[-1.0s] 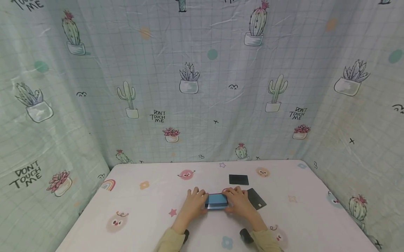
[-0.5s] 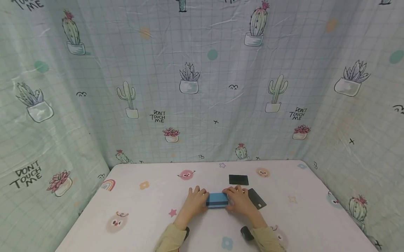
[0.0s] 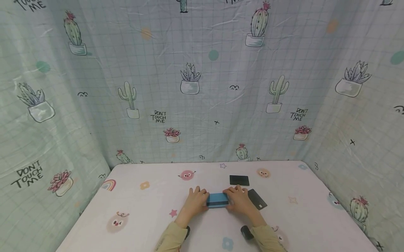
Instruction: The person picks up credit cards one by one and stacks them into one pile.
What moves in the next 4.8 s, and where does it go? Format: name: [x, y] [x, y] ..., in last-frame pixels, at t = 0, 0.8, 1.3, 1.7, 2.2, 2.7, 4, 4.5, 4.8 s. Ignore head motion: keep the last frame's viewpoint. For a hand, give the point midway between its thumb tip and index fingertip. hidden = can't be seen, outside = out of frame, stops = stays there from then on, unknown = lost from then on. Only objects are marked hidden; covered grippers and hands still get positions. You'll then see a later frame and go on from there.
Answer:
left hand: [207, 203] [208, 203] [208, 203] [208, 203] [208, 203] [209, 203] [214, 204] [219, 206] [225, 207]
right hand: [223, 200] [223, 200] [223, 201] [223, 200] [222, 201] [222, 201] [235, 203] [242, 206] [248, 205]

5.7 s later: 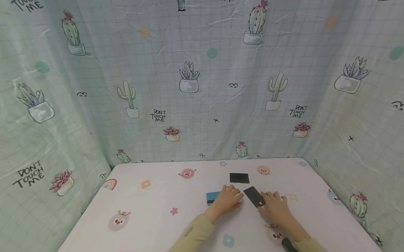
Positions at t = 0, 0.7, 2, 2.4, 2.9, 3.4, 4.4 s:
left hand: [241, 200] [250, 201] [247, 202] stops

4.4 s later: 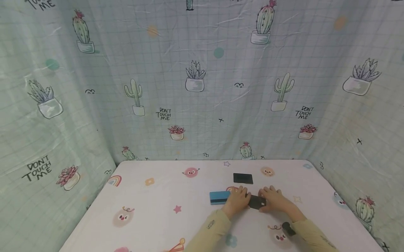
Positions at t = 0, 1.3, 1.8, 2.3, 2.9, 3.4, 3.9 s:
black card with chip: [256, 202] [255, 201] [256, 202] [253, 203] [247, 202] [243, 201] [239, 201]
left hand: [249, 202] [249, 201] [249, 202] [245, 202] [241, 202] [236, 202] [233, 201]
right hand: [259, 205] [258, 202] [258, 203] [254, 204] [250, 204] [246, 204] [244, 203]

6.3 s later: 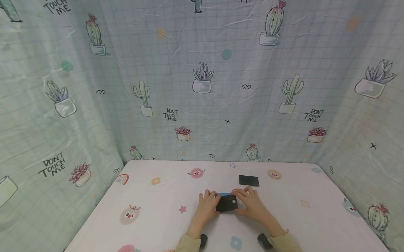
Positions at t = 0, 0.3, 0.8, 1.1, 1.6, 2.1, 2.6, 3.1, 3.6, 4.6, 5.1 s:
left hand: [219, 205] [219, 204] [219, 202] [220, 200] [219, 199] [219, 199] [219, 201] [218, 202] [219, 202] [223, 196] [227, 193]
right hand: [232, 204] [232, 202] [232, 200] [233, 199] [233, 197] [232, 198] [233, 199] [233, 201] [233, 201] [235, 200] [244, 197]

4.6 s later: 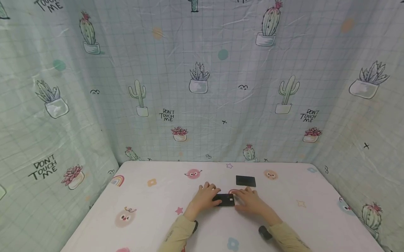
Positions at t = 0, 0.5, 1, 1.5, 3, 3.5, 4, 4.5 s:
left hand: [220, 197] [224, 193] [230, 188] [234, 183] [236, 190] [238, 188] [238, 185] [236, 183]
right hand: [232, 200] [241, 198] [248, 191] [250, 185] [247, 188] [246, 187] stops

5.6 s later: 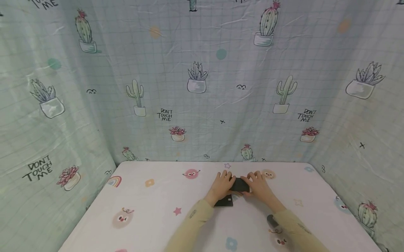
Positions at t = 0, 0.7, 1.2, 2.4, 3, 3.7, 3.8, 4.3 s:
plain black card: [239, 185] [238, 187] [235, 190] [224, 195] [221, 197] stops
left hand: [233, 185] [231, 188] [229, 191] [217, 196] [213, 199] stops
right hand: [241, 186] [240, 189] [238, 192] [231, 197] [227, 199] stops

